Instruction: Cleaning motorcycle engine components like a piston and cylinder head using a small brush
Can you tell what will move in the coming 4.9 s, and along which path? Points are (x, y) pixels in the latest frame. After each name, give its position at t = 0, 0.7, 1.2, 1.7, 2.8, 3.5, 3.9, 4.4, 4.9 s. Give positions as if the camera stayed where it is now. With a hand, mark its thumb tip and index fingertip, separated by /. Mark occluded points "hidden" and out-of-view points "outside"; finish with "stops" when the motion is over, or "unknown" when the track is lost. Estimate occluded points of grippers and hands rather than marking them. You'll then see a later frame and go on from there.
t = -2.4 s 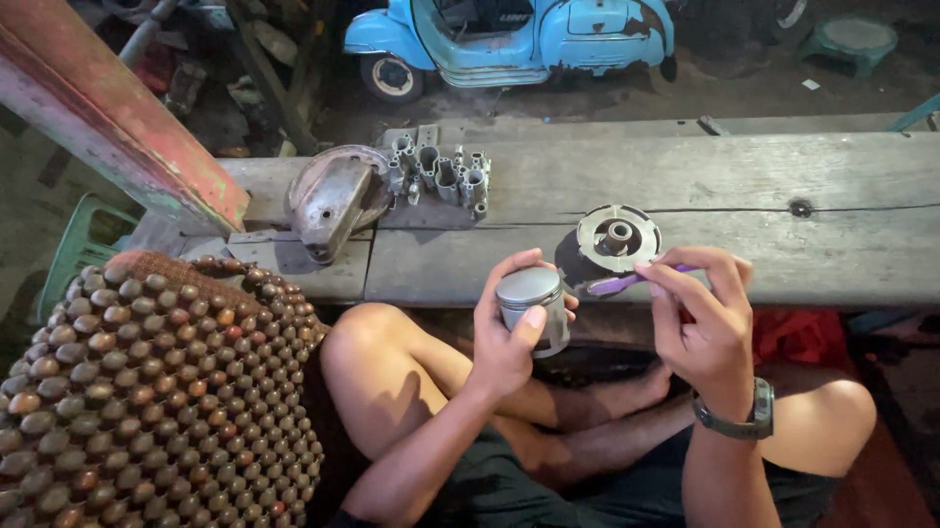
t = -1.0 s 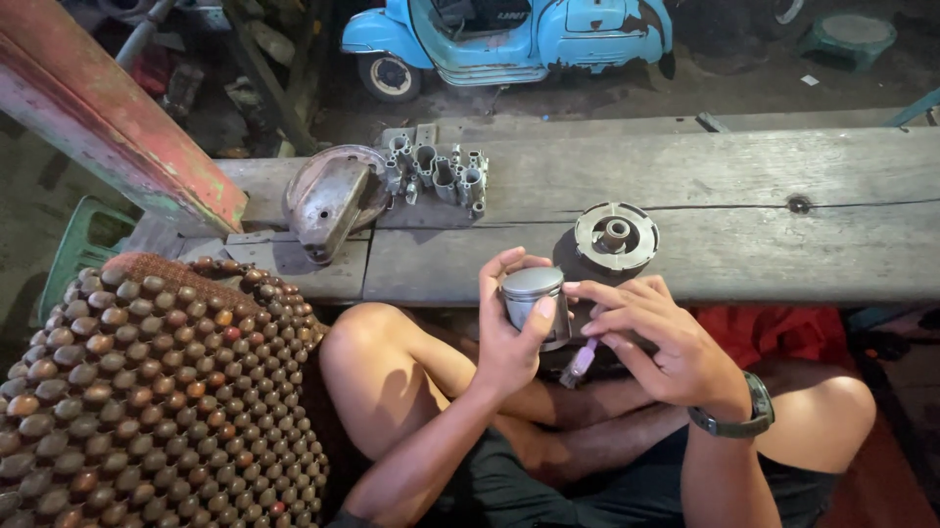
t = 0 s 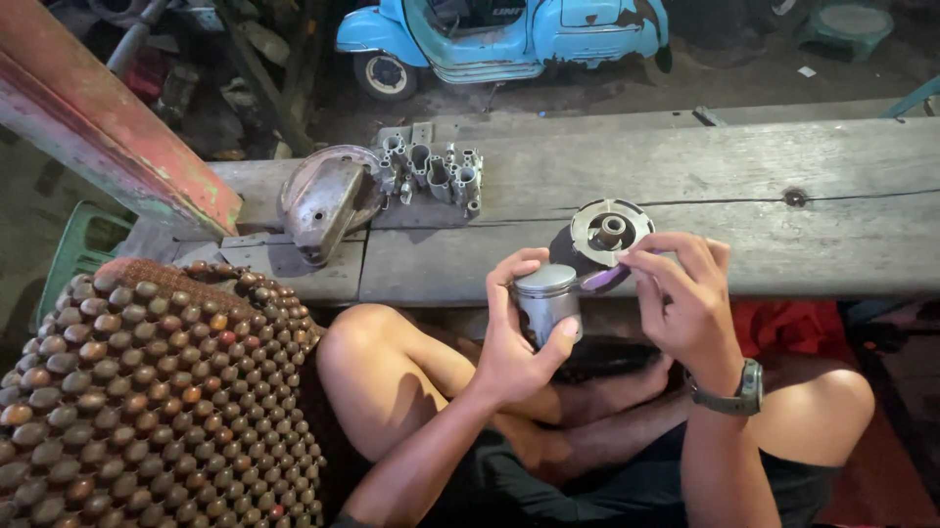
purple toothbrush: (617, 273) (617, 273) (626, 269) (624, 272) (615, 277) (635, 271) (617, 302) (601, 293) (622, 277)
left hand: (577, 327)/(536, 268) (580, 324)/(535, 271) (569, 329)/(526, 273) (554, 342)/(521, 278) (596, 339)/(543, 268) (574, 333)/(537, 269) (538, 329)/(524, 264) (540, 328)/(530, 261) (574, 354)/(534, 259)
right hand: (632, 267)/(620, 263) (633, 266)/(613, 266) (649, 263)/(629, 259) (635, 264)/(619, 262) (632, 264)/(615, 262) (650, 261)/(637, 257) (620, 296)/(607, 300) (618, 278)/(607, 276) (639, 272)/(620, 264)

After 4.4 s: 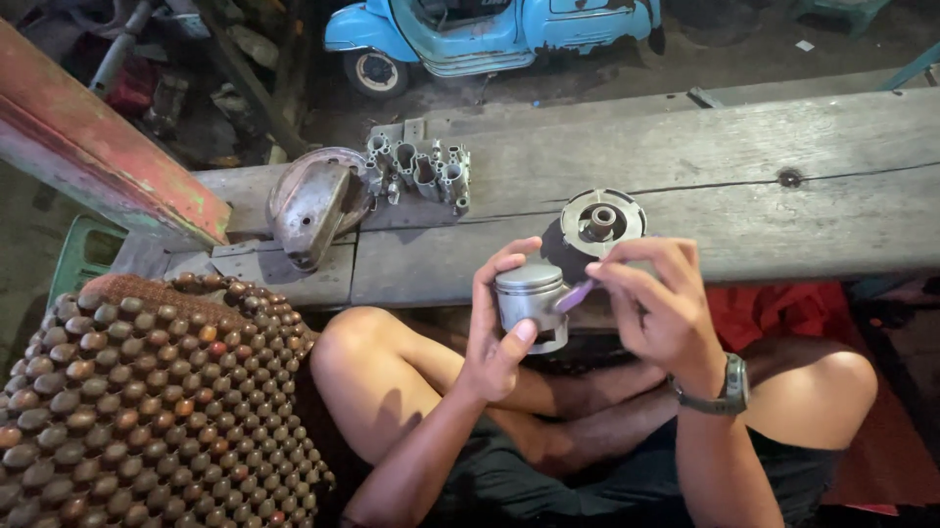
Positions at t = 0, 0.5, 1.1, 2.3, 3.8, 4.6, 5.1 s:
purple toothbrush: (590, 286) (611, 269) (587, 294) (590, 305) (601, 281) (597, 287) (590, 308)
left hand: (529, 325)/(518, 257) (564, 350)/(521, 255) (568, 339)/(498, 241) (569, 355)/(521, 245) (578, 346)/(518, 244) (574, 342)/(522, 250) (573, 352)/(531, 249)
right hand: (608, 270)/(596, 269) (628, 264)/(609, 256) (611, 276)/(584, 282) (610, 287)/(592, 293) (615, 285)/(602, 280) (616, 286)/(601, 285) (619, 295)/(601, 295)

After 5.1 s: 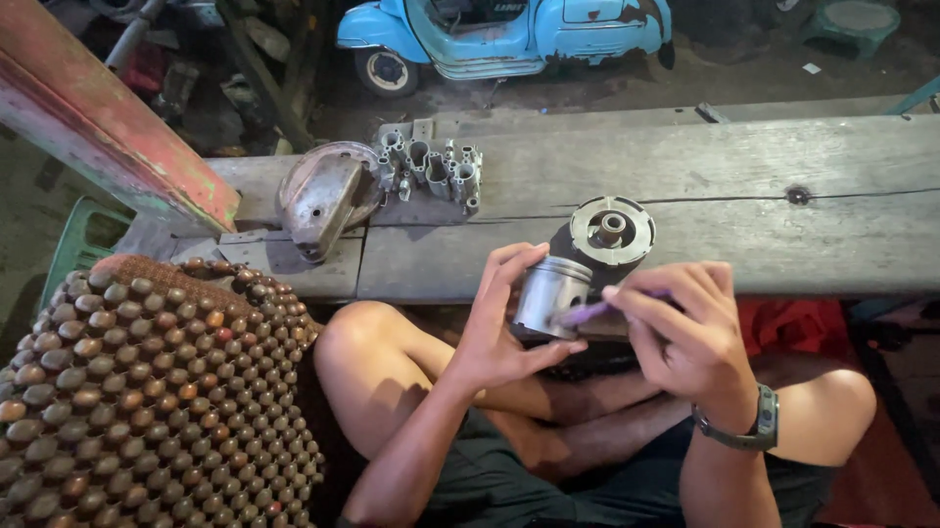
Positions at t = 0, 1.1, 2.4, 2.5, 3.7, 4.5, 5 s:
silver metal piston: (552, 298) (546, 306) (537, 308) (535, 309) (538, 305) (549, 312) (552, 306)
purple toothbrush: (602, 308) (609, 314) (596, 314) (605, 296) (578, 350) (579, 345) (621, 307)
left hand: (582, 352)/(545, 248) (573, 375)/(547, 252) (559, 358)/(539, 255) (560, 361)/(539, 256) (570, 350)/(535, 259) (575, 350)/(545, 268) (573, 348)/(535, 278)
right hand: (631, 297)/(614, 296) (632, 304)/(618, 305) (619, 311)/(606, 308) (622, 305)/(609, 301) (604, 338)/(583, 332) (605, 323)/(586, 321) (640, 310)/(624, 298)

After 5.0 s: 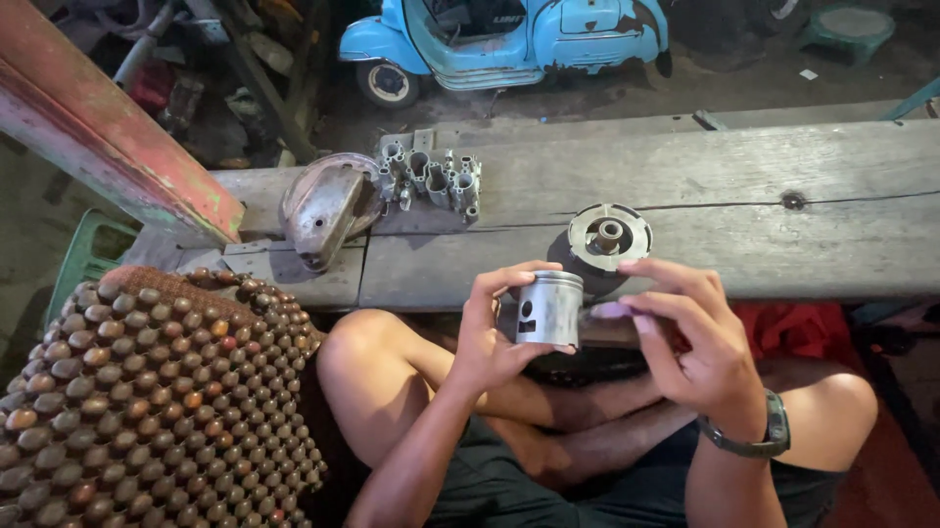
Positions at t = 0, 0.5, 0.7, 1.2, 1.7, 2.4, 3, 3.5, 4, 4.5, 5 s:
silver metal piston: (549, 309) (542, 303) (526, 286) (514, 273) stops
purple toothbrush: (617, 309) (627, 291) (626, 290) (575, 332) (544, 346) (543, 337) (539, 338) (536, 351) stops
left hand: (570, 351)/(533, 282) (550, 333)/(514, 265) (503, 294)/(510, 254) (460, 265)/(530, 259) (461, 259)/(522, 238) (483, 260)/(521, 236) (479, 265)/(533, 241) (465, 266)/(532, 244) (467, 264)/(531, 242) (471, 266)/(539, 254) (473, 276)/(537, 258)
right hand: (636, 312)/(620, 301) (647, 297)/(633, 286) (642, 300)/(630, 289) (598, 326)/(583, 319) (580, 336)/(566, 334) (583, 343)/(564, 324) (580, 347)/(563, 327) (576, 359)/(559, 341) stops

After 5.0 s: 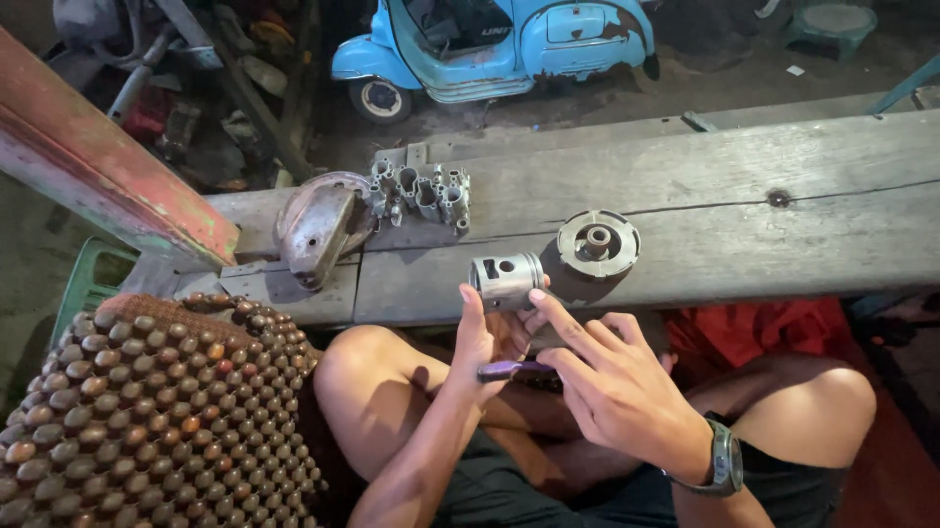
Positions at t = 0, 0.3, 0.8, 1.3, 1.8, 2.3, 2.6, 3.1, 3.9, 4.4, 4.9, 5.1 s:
purple toothbrush: (521, 368) (522, 371) (523, 373) (524, 373) (522, 376) (523, 374) (522, 365) (531, 367) (535, 364) (555, 318) (565, 311) (590, 300)
left hand: (460, 291)/(523, 269) (464, 298)/(520, 272) (464, 300)/(524, 272) (462, 299)/(526, 273) (460, 304)/(526, 274) (473, 308)/(527, 277) (477, 307)/(535, 286) (474, 304)/(533, 282) (467, 299)/(525, 276) (481, 301)/(521, 255) (478, 303)/(516, 252) (478, 304)/(514, 252)
right hand: (562, 375)/(547, 357) (563, 379)/(549, 360) (566, 382)/(549, 364) (567, 382)/(548, 365) (567, 383)/(549, 367) (564, 383)/(550, 367) (564, 382)/(548, 364) (571, 377)/(553, 360) (575, 376)/(560, 359) (584, 331)/(568, 309) (597, 313)/(577, 305) (613, 305)/(594, 294)

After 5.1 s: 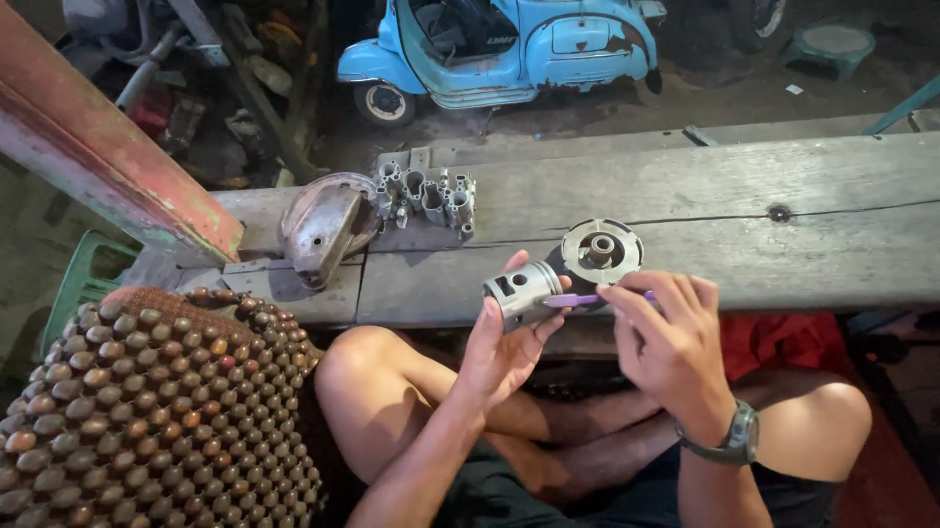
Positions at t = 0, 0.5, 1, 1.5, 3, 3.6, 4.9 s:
purple toothbrush: (595, 299) (575, 308) (560, 317) (561, 316) (590, 296) (552, 322) (552, 323)
left hand: (484, 301)/(520, 250) (495, 304)/(529, 256) (498, 310)/(526, 258) (500, 311)/(522, 257) (484, 305)/(516, 252) stops
right hand: (618, 305)/(600, 294) (607, 307)/(584, 301) (598, 312)/(573, 307) (591, 321)/(570, 300) (607, 302)/(593, 292) (576, 321)/(562, 316) (576, 323)/(558, 314)

